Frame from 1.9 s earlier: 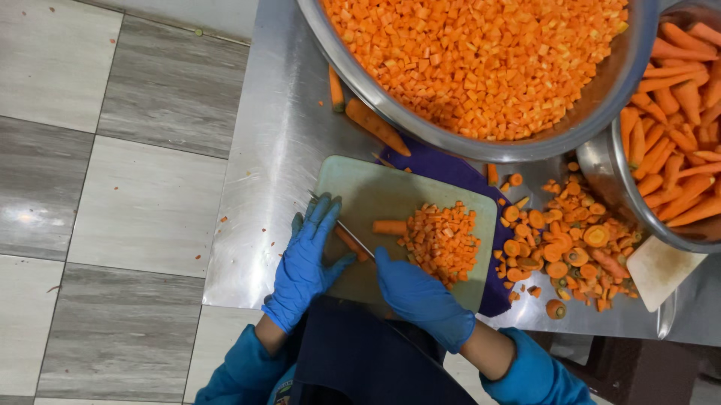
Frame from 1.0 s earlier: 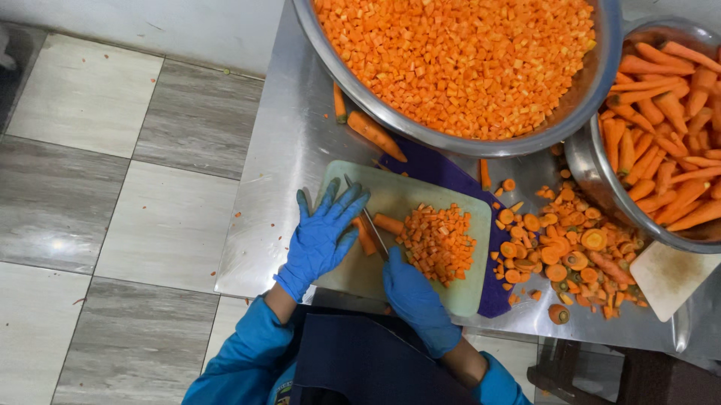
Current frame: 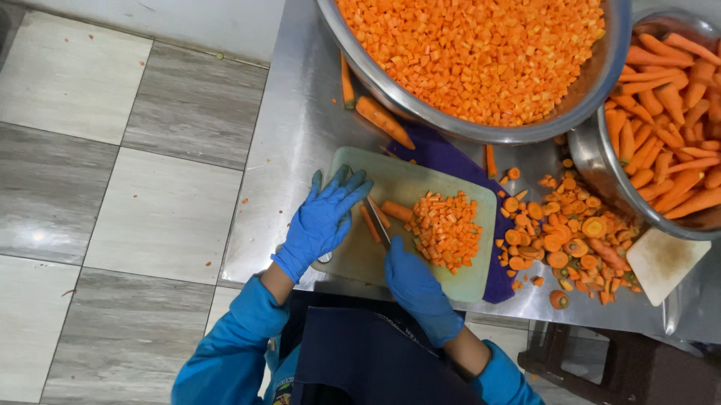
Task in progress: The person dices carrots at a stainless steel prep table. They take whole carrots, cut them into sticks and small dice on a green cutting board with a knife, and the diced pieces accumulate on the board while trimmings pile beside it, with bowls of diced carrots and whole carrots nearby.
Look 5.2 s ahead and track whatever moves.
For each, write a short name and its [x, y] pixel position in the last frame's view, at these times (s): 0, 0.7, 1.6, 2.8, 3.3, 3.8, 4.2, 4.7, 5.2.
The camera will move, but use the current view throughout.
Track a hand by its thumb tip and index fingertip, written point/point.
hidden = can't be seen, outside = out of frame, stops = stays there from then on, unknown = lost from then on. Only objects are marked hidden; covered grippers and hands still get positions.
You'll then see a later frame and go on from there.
kitchen knife: [377, 222] [390, 209] [369, 220] [352, 224] [367, 200] [371, 213] [367, 213] [359, 210] [356, 218]
carrot section cut into long sticks: [375, 220] [375, 220] [367, 234] [372, 240] [383, 209] stops
short thick carrot chunk: [397, 210] [397, 210] [397, 210] [400, 206] [361, 229] stops
left hand: [343, 216]/[367, 182] [347, 191]/[355, 167] [344, 233]/[338, 215] [400, 221]/[401, 187] [367, 246]/[357, 209] [371, 248]/[352, 215] [371, 248]/[352, 217] [372, 251]/[352, 220] [371, 253]/[363, 192]
right hand: [390, 261]/[397, 240] [402, 248]/[406, 241] [387, 263]/[394, 245] [371, 268]/[376, 249] [384, 244]/[391, 230] [386, 257]/[396, 237] [384, 258]/[393, 241] [384, 261]/[386, 234] [373, 260]/[378, 236]

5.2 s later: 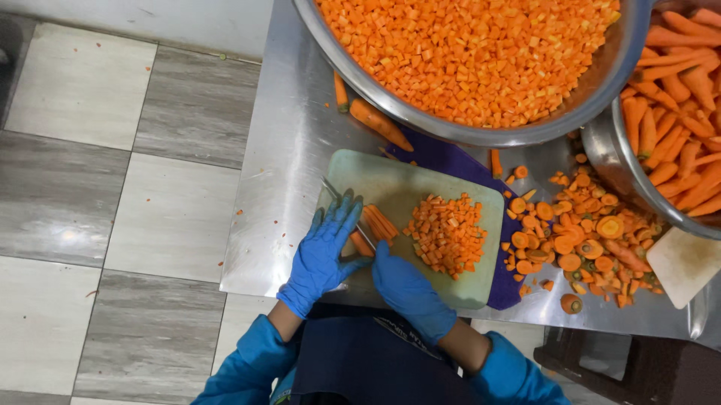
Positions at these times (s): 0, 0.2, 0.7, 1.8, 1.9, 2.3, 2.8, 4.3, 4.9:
kitchen knife: [357, 225] [352, 216] [372, 216] [360, 237] [360, 237] [363, 238] [357, 231] [350, 245] [383, 219]
left hand: [370, 263]/[359, 202] [366, 263]/[351, 217] [363, 260]/[371, 240] [359, 253]/[341, 232] [359, 253]/[342, 233] [364, 255]/[349, 238] [362, 257]/[344, 236] [321, 253]/[338, 216] [351, 256]/[360, 219]
right hand: [375, 267]/[380, 243] [371, 266]/[377, 244] [389, 260]/[395, 250] [386, 290]/[391, 266] [387, 295]/[390, 269] [391, 292]/[394, 264] [378, 281]/[384, 256] [382, 290]/[382, 264] [403, 266]/[404, 256]

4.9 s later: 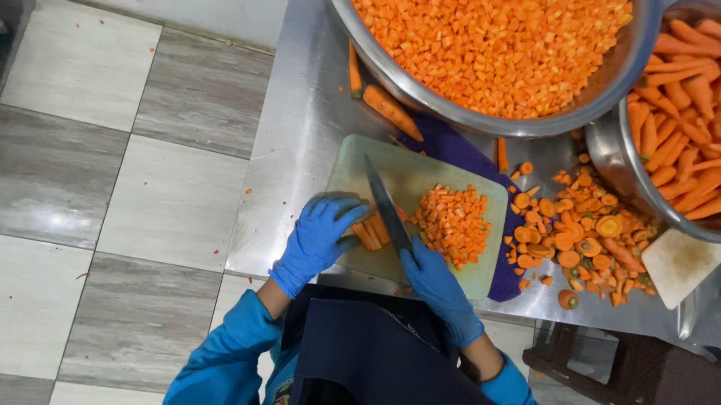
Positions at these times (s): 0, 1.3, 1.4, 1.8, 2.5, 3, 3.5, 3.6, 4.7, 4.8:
kitchen knife: [389, 208] [380, 219] [379, 223] [367, 222] [364, 220] [371, 218] [357, 217] [370, 212] [440, 228] [441, 230]
short thick carrot chunk: [367, 232] [359, 240] [353, 239] [355, 236] [353, 240] [367, 232] [365, 235] [367, 234] [369, 230] [370, 227]
left hand: [357, 242]/[368, 205] [345, 249]/[356, 235] [337, 251]/[348, 231] [343, 243]/[353, 221] [338, 241]/[359, 208] [338, 240]/[356, 204] [346, 241]/[355, 200] [351, 241]/[368, 206] [360, 240]/[385, 215] [358, 233]/[388, 210]
right hand: [407, 256]/[408, 246] [399, 267]/[405, 247] [401, 271]/[407, 249] [398, 274]/[401, 245] [387, 260]/[394, 248] [392, 265]/[400, 244] [376, 257]/[383, 238] [388, 257]/[390, 258] [436, 274]/[431, 269] [437, 275]/[435, 267]

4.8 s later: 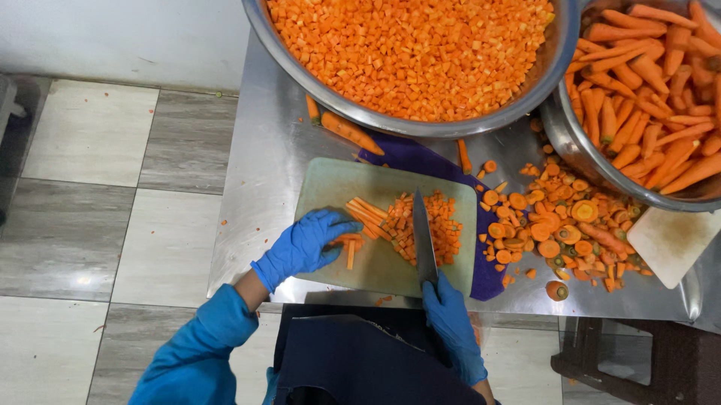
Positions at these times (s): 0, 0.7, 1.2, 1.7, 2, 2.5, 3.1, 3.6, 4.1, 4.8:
kitchen knife: [424, 239] [430, 236] [388, 248] [366, 232] [355, 225] [352, 225] [349, 227] [350, 228] [353, 233] [345, 227]
left hand: [340, 251]/[364, 225] [339, 258]/[351, 253] [351, 256]/[359, 226] [346, 261]/[351, 231] [346, 264]/[339, 232] [342, 262]/[337, 249] [346, 267]/[342, 255] [348, 267]/[342, 255] [341, 267]/[334, 251] [341, 270]/[337, 259]
right hand: [425, 283]/[424, 276] [429, 284]/[428, 279] [402, 296]/[406, 279] [382, 281]/[387, 257] [375, 273]/[380, 254] [371, 271]/[377, 256] [365, 280]/[375, 257] [366, 280]/[376, 265] [370, 281]/[380, 260] [364, 275]/[373, 263]

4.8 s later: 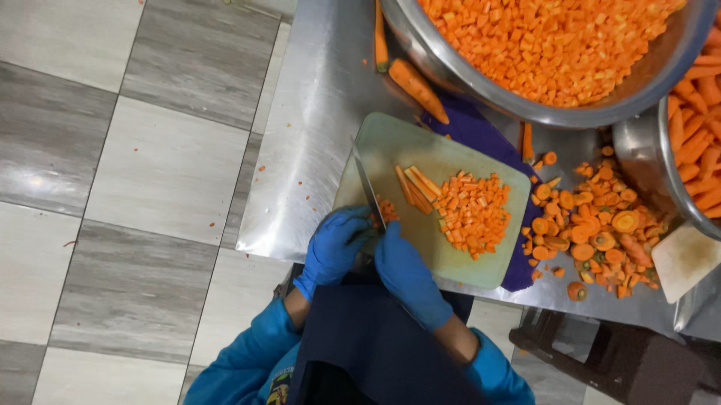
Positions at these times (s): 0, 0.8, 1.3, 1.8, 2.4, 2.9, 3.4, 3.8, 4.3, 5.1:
kitchen knife: [370, 189] [361, 189] [375, 177] [402, 178] [449, 189] [447, 194] [341, 213] [419, 182] [396, 178] [402, 182]
carrot section cut into long sticks: [418, 188] [418, 188] [418, 188] [418, 188] [422, 189] [419, 190] [346, 117] [403, 198] [393, 214] [391, 214]
short thick carrot chunk: [382, 214] [382, 213] [379, 209] [382, 208] [384, 209] [384, 209] [384, 209] [445, 196] hidden hidden
left hand: [370, 237]/[368, 225] [365, 235]/[364, 223] [366, 235]/[360, 206] [374, 224]/[376, 200] [404, 191]/[439, 173] [406, 194]/[420, 180] [351, 124]/[349, 89] [395, 203]/[403, 178] [380, 223]/[394, 189] [381, 228]/[386, 192]
right hand: [382, 241]/[391, 230] [378, 249]/[385, 227] [386, 222]/[396, 213] [409, 227]/[412, 225] [445, 238]/[451, 221] [442, 242]/[450, 224] [367, 255]/[372, 244] [419, 224]/[427, 216] [404, 230]/[414, 213] [405, 232]/[412, 223]

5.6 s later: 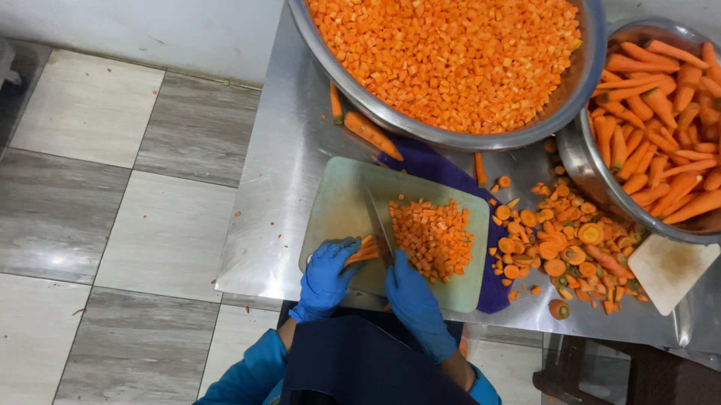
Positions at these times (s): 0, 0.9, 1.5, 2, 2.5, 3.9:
kitchen knife: [379, 225] [362, 217] [360, 221] [362, 224] [358, 223] [368, 255]
left hand: [360, 265]/[359, 243] [364, 268]/[361, 240] [356, 269]/[353, 252] [354, 274]/[348, 252] [349, 275]/[340, 256] [354, 218]/[360, 200]
right hand: [390, 273]/[396, 260] [377, 262]/[383, 257] [378, 273]/[387, 253] [376, 271]/[387, 253] [374, 272]/[387, 252] [392, 296]/[399, 283]

